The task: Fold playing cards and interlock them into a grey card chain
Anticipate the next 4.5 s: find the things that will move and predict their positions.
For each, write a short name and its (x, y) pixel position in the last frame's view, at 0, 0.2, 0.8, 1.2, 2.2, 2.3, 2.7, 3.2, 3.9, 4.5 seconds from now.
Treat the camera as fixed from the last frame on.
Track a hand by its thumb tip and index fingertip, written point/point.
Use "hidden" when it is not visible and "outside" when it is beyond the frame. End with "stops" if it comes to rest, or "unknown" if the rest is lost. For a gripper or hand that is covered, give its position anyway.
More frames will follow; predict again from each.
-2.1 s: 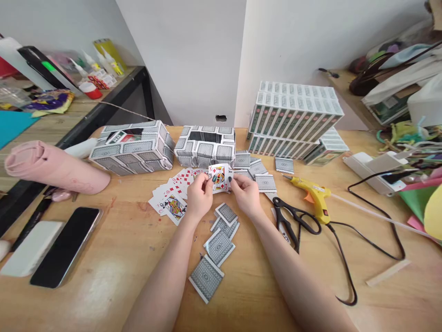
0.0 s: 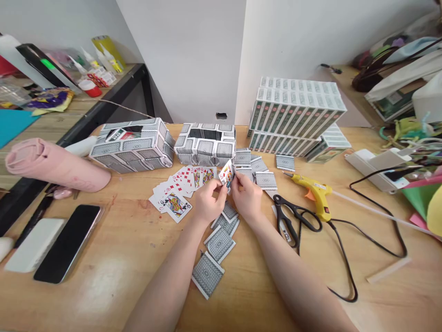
red face playing card: (226, 173) (225, 174) (226, 174) (225, 176) (221, 182) (221, 183) (220, 184) stops
left hand: (224, 187)/(223, 191) (223, 185)/(222, 190) (221, 184)/(219, 189) (220, 179)/(215, 186) (215, 181)/(209, 191) (216, 181)/(214, 186) (215, 178)/(215, 167) (213, 178)/(212, 166) (213, 179)/(214, 169) (214, 179)/(215, 170)
right hand: (236, 179)/(231, 175) (236, 179)/(231, 175) (234, 176)/(231, 177) (238, 167)/(222, 173) (229, 176)/(225, 180) (229, 177)/(224, 174) (227, 178)/(226, 166) (227, 178)/(225, 168) stops

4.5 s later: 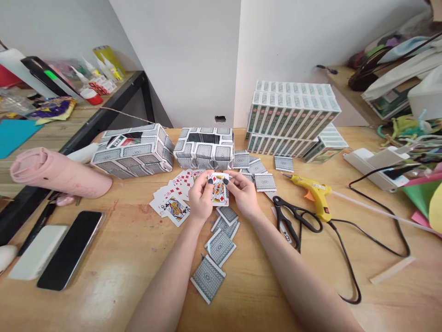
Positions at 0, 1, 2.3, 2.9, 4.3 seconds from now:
left hand: (213, 183)/(214, 173) (212, 183)/(213, 172) (208, 188)/(214, 190) (215, 180)/(219, 181) (215, 182)/(219, 185)
right hand: (226, 181)/(224, 174) (226, 182)/(225, 179) (221, 183)/(227, 196) (220, 185)/(216, 194) (221, 192)/(224, 201)

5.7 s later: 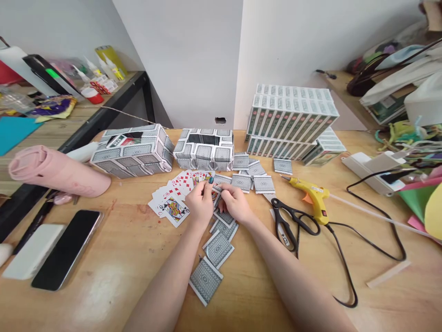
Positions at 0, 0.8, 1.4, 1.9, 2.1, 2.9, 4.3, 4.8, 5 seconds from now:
red face playing card: (216, 195) (223, 184) (218, 178) (215, 189) (217, 193) (219, 188) (214, 194) (217, 196) (215, 198)
left hand: (209, 182)/(213, 187) (217, 188)/(222, 184) (210, 180)/(201, 173) (207, 183)/(212, 177) (209, 185)/(215, 178) (210, 183)/(213, 179) (207, 184)/(211, 184) (213, 183)/(213, 188) (212, 184)/(215, 183)
right hand: (220, 193)/(216, 197) (232, 180)/(232, 184) (227, 179)/(232, 186) (221, 184)/(219, 185) (218, 187)/(217, 188) (224, 182)/(225, 181) (220, 188)/(223, 186) (221, 185)/(216, 189) (218, 189)/(213, 195)

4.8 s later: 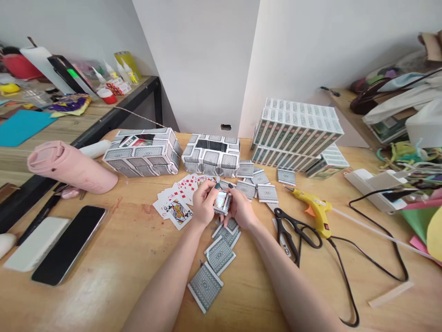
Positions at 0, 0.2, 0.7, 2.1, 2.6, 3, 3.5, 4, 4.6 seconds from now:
red face playing card: (222, 201) (220, 203) (220, 197) (222, 198) (222, 200) (219, 198) (223, 191) (224, 195) (224, 195)
left hand: (220, 188)/(218, 193) (218, 189)/(221, 188) (220, 185)/(221, 187) (224, 189)/(226, 192) (223, 188)/(223, 194) (221, 186)/(222, 192) (218, 185)/(213, 195) (218, 187)/(212, 201) (223, 190)/(216, 198)
right hand: (227, 191)/(221, 195) (224, 195)/(218, 200) (223, 191)/(217, 194) (224, 194)/(227, 206) (224, 200)/(227, 207) (221, 202)/(221, 207) (229, 187)/(229, 190) (230, 187)/(232, 199) (230, 188)/(233, 199)

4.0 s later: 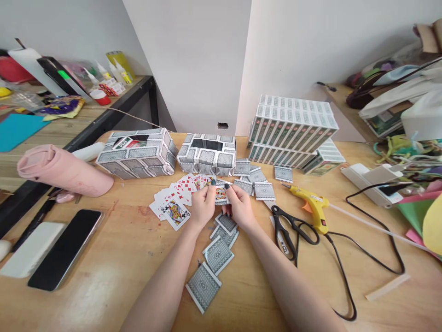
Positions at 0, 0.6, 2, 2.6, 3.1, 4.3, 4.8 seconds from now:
red face playing card: (220, 195) (220, 195) (225, 184) (221, 187) (220, 187) (217, 189) (205, 186)
left hand: (214, 186)/(209, 201) (219, 190)/(212, 198) (218, 186)/(218, 192) (214, 184)/(211, 199) (216, 185)/(213, 175) (210, 185)/(216, 177) (200, 182)/(199, 177)
right hand: (226, 186)/(229, 198) (226, 187)/(229, 198) (233, 181)/(233, 193) (227, 184)/(225, 202) (228, 187)/(225, 189) (224, 186)/(223, 190) (237, 184)/(232, 182)

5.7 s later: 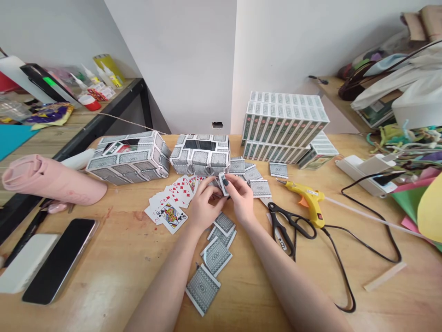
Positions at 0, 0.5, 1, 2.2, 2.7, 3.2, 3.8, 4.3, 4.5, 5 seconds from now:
left hand: (223, 197)/(221, 197) (220, 198)/(219, 198) (218, 198)/(216, 200) (220, 201)/(217, 201) (207, 183)/(213, 188) (213, 191)/(213, 182) (224, 199)/(219, 176) (217, 195)/(214, 175) stops
right hand: (227, 183)/(226, 177) (223, 185)/(224, 176) (221, 186)/(223, 177) (218, 188)/(225, 181) (216, 192)/(227, 177) (219, 191)/(230, 172) (225, 189)/(229, 169) (225, 182)/(217, 186) (225, 182)/(218, 187) (228, 185)/(228, 198)

